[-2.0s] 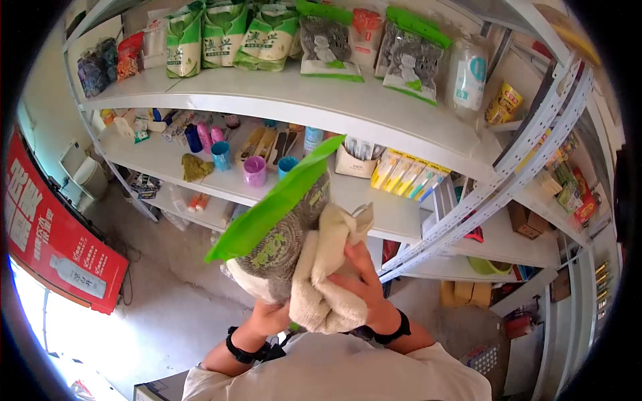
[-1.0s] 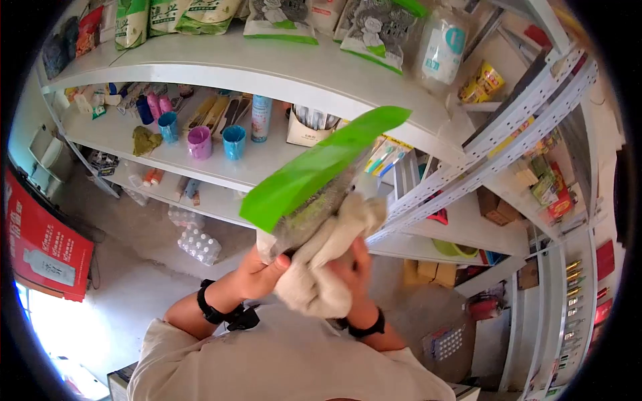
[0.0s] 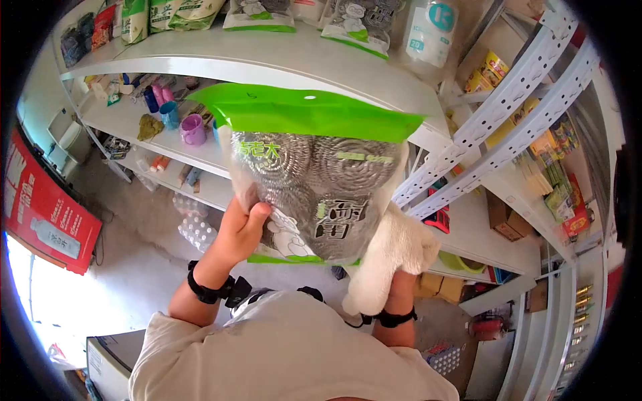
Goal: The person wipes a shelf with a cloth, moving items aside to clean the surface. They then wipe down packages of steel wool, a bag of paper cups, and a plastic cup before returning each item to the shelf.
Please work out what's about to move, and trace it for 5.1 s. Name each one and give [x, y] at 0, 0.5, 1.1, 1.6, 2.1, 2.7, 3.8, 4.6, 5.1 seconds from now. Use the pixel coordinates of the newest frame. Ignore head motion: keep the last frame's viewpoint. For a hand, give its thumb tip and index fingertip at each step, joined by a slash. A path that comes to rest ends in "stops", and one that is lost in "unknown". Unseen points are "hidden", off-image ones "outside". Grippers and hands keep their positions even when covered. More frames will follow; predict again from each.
beige cloth: [391, 256] [386, 254] [332, 235] [315, 236] [286, 242] [303, 279] [394, 268] [365, 250] [352, 246]
green-topped steel wool package: [313, 178] [319, 180] [298, 193] [274, 205] [268, 210] [263, 198] outside [368, 28] [368, 28]
green-topped steel wool package: [260, 13] [260, 13] [260, 13] [260, 13] [260, 13] [260, 13] [260, 13] outside [270, 3]
left hand: [264, 204]/[270, 179] [327, 229]/[270, 157] [275, 193]/[292, 169] [230, 210]/[256, 179] [217, 219]/[246, 184] [247, 222]/[246, 161] outside outside [264, 14]/outside
right hand: [390, 249]/[392, 228] [360, 250]/[372, 218] [302, 216]/[304, 196] [269, 201]/[270, 189] [260, 193]/[250, 182] [277, 242]/[277, 216] [389, 268]/[394, 244] [358, 251]/[371, 230] [349, 245]/[362, 222]

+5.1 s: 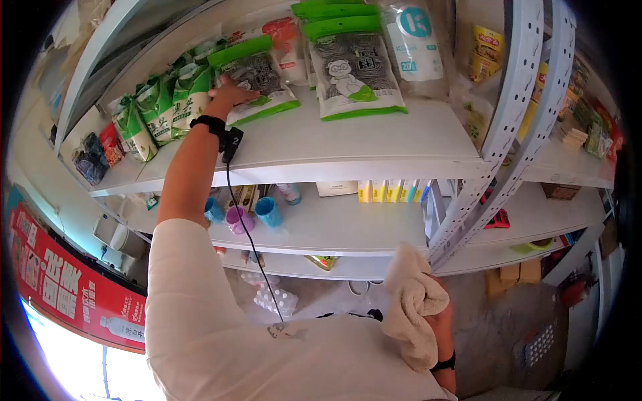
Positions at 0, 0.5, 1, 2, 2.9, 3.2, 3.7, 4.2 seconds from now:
beige cloth: [413, 303] [421, 304] [421, 303] [434, 314] [448, 305] [431, 301] [302, 334] [169, 318]
green-topped steel wool package: [253, 80] [241, 46] [363, 80] [355, 62] [349, 59] stops
left hand: [254, 94]/[223, 70] [232, 49]/[205, 29] [349, 82]/[334, 59] [373, 114]/[393, 91] [407, 183]/[430, 137] [416, 317]/[411, 249] [296, 336]/[280, 309] [157, 317]/[154, 307]
right hand: [410, 304]/[418, 276] [419, 303]/[427, 275] [416, 302]/[423, 273] [429, 316]/[438, 287] [435, 301]/[436, 277] [410, 301]/[406, 279] [294, 318]/[292, 303] [178, 230]/[178, 216]

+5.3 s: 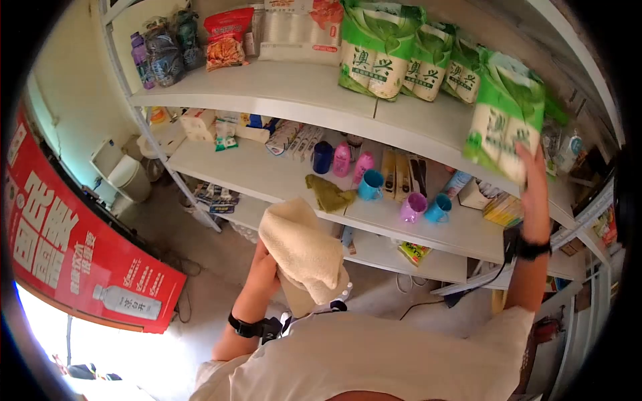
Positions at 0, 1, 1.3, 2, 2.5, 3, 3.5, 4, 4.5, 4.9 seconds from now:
beige cloth: [303, 251] [390, 291] [447, 317] [448, 315] [316, 265] [286, 231] [303, 212] [312, 236] [331, 269] [305, 243]
green and white bag of paper cups: [505, 118] [432, 293] [473, 299] [475, 295] [389, 254] [354, 265] [350, 262] [382, 268] [437, 254] [508, 136]
left hand: [289, 244]/[287, 219] [412, 286]/[422, 261] [446, 324]/[450, 285] [445, 316]/[449, 283] [340, 276]/[344, 241] [328, 255]/[352, 229] [342, 229]/[350, 193] [347, 258]/[367, 229] [354, 276]/[371, 230] [304, 241]/[315, 212]
right hand: [518, 143]/[522, 132] [398, 335]/[437, 297] [434, 340]/[463, 305] [433, 325]/[458, 300] [394, 281]/[427, 248] [350, 280]/[385, 243] [358, 263]/[377, 241] [396, 270]/[414, 257] [432, 271]/[469, 263] [514, 161]/[532, 151]

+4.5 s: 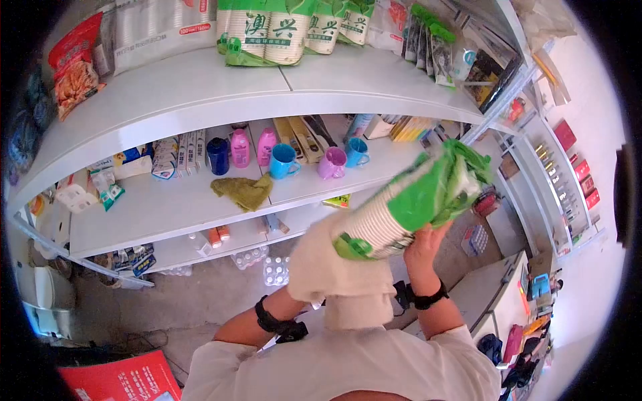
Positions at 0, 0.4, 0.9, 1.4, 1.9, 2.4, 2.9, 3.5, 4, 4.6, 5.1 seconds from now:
beige cloth: [339, 276] [300, 271] [294, 303] [291, 339] [214, 286] [150, 264] [236, 280] [427, 274] [339, 239] [216, 278] [225, 272]
green and white bag of paper cups: [413, 203] [452, 79] [381, 22] [365, 24] stops
green and white bag of paper cups: [263, 30] [263, 30] [263, 30] [263, 30] [268, 9] [261, 57] [279, 251] [402, 230] [399, 254] [299, 256] [294, 185]
left hand: [364, 268]/[354, 216] [305, 272]/[282, 230] [311, 295]/[269, 276] [310, 324]/[271, 316] [222, 297]/[199, 278] [174, 250]/[162, 226] [290, 270]/[282, 227] [442, 267]/[418, 229] [374, 255]/[344, 234] [244, 288]/[197, 267] [193, 229]/[226, 207]
right hand: [423, 221]/[445, 197] [465, 101]/[469, 86] [390, 18]/[384, 19] [373, 8]/[384, 1] [277, 16]/[300, 4] [279, 80]/[297, 50] [324, 290]/[333, 231] [422, 277]/[440, 230] [415, 303]/[428, 255] [320, 326]/[320, 262] [331, 216]/[307, 192]

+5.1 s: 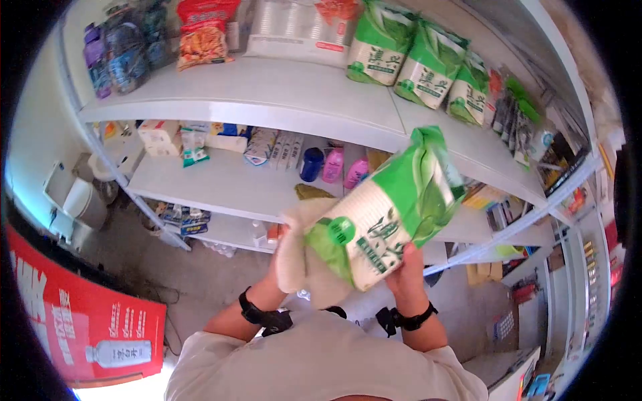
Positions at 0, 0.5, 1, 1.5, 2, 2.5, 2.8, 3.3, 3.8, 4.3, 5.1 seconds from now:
beige cloth: [306, 259] [306, 252] [312, 269] [293, 239] [327, 244] [312, 253] [315, 254] [286, 273] [287, 264] [322, 242] [360, 260]
green and white bag of paper cups: [389, 211] [355, 247] [382, 215] [494, 133] [478, 100] stops
green and white bag of paper cups: [430, 66] [430, 66] [430, 66] [430, 66] [430, 66] [430, 66] [433, 66] [423, 64] [434, 69] [460, 159] [375, 281]
left hand: [297, 213]/[328, 208] [303, 222]/[311, 216] [316, 246]/[325, 235] [257, 214]/[270, 206] [304, 234]/[316, 220] [275, 243]/[293, 226] [281, 244]/[294, 229] [251, 273]/[262, 250] [254, 258]/[270, 246] [290, 222]/[306, 217] [365, 244]/[371, 235]
right hand: [411, 243]/[393, 220] [377, 251]/[383, 221] [411, 215]/[412, 195] [512, 151]/[514, 144] [493, 99]/[490, 98] [486, 90]/[504, 81] [456, 59]/[470, 51] [431, 60]/[457, 36] [447, 65]/[471, 52] [489, 150]/[525, 120] [410, 260]/[397, 254]

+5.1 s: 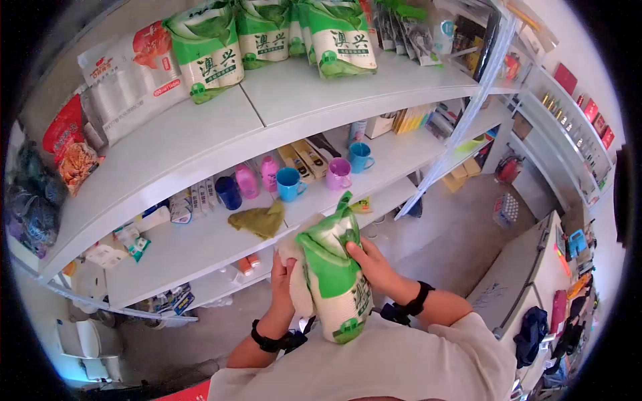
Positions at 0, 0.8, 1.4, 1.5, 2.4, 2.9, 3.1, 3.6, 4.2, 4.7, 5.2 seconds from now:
beige cloth: [297, 273] [400, 261] [438, 246] [433, 250] [427, 237] [433, 237] [432, 228] [429, 223] [431, 222] [408, 246] [390, 256]
green and white bag of paper cups: [336, 273] [401, 234] [421, 215] [427, 210] [436, 213] [455, 185] [450, 190] [447, 189] [432, 192] [421, 224] [411, 185]
left hand: [291, 256]/[295, 242] [398, 243]/[394, 234] [441, 245]/[433, 232] [434, 245]/[424, 235] [434, 243]/[422, 222] [437, 247]/[428, 226] [437, 233]/[425, 213] [433, 225]/[423, 207] [433, 229]/[423, 212] [408, 232]/[402, 223] [373, 249]/[359, 232]
right hand: [347, 243]/[337, 240] [435, 203]/[416, 206] [451, 195]/[437, 194] [456, 192]/[446, 188] [460, 237]/[463, 195] [471, 218]/[483, 185] [457, 236]/[475, 197] [454, 235]/[479, 198] [444, 233]/[457, 203] [444, 236]/[457, 217] [403, 241]/[400, 215]

